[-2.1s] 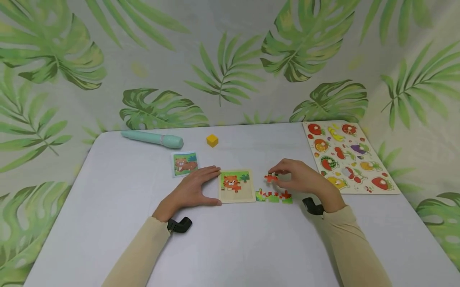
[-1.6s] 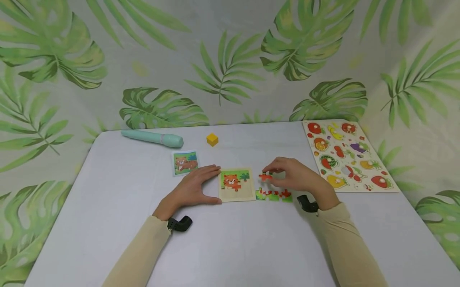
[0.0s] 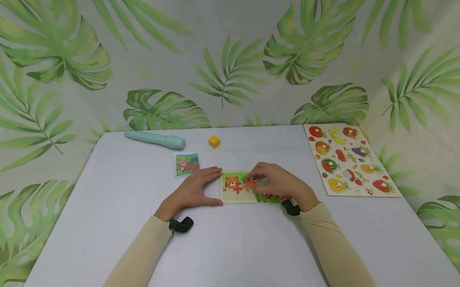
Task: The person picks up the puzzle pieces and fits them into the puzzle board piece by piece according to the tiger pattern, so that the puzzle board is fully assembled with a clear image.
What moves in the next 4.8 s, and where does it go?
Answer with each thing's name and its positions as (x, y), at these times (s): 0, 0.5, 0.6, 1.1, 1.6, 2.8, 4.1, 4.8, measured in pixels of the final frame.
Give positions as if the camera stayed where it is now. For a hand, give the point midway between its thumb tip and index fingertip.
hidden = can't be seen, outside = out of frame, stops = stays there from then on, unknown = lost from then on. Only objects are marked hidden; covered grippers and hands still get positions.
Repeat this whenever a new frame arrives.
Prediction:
right hand: (253, 183) (250, 186) (250, 186) (249, 186) (248, 186) (248, 187) (265, 194) (266, 196)

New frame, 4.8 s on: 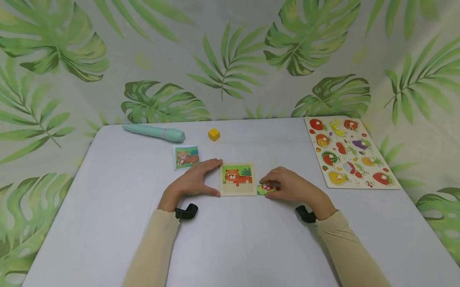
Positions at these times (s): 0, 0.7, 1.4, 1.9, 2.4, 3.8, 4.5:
green corner puzzle piece with white patch: (263, 190) (264, 189) (262, 188) (262, 187) (261, 183) (247, 177) (242, 176)
right hand: (266, 190) (266, 190) (266, 188) (266, 187) (264, 183) (251, 179) (245, 176)

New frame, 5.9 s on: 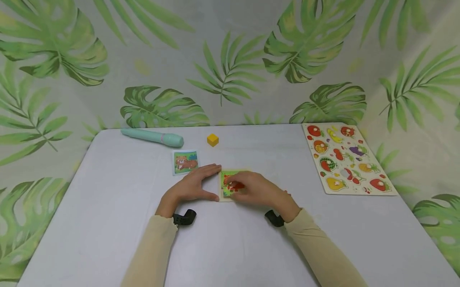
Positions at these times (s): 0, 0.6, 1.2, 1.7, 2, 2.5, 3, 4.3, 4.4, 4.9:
right hand: (233, 189) (232, 195) (231, 195) (231, 195) (232, 195) (233, 191) (241, 189) (271, 191) (272, 191) (276, 195)

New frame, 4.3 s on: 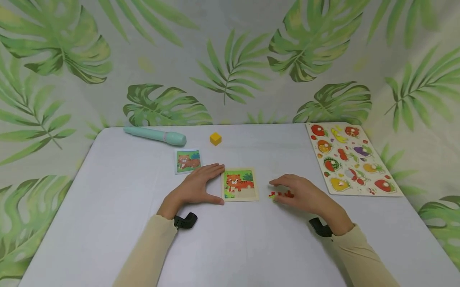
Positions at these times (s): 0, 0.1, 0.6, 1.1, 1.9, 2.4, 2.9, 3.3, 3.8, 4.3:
green edge puzzle piece with tiger paws: (275, 196) (275, 196) (275, 196) (275, 196) (274, 194) (270, 190) (265, 188) (259, 188) (252, 188) (246, 190)
right hand: (274, 191) (276, 191) (279, 195) (278, 197) (277, 194) (273, 190) (267, 188) (263, 188) (256, 188) (249, 190)

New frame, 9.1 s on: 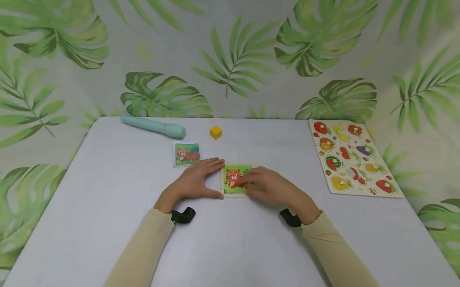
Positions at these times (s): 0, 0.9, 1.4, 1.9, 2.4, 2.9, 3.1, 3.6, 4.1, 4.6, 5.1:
orange and green corner puzzle piece: hidden hidden (290, 196) (290, 196) (290, 196) (291, 194) (291, 194) (290, 194) (289, 192) (285, 187) (277, 183)
right hand: (245, 188) (270, 187) (284, 186) (289, 188) (289, 193) (290, 193) (290, 193) (291, 195) (290, 193) (286, 188) (279, 184)

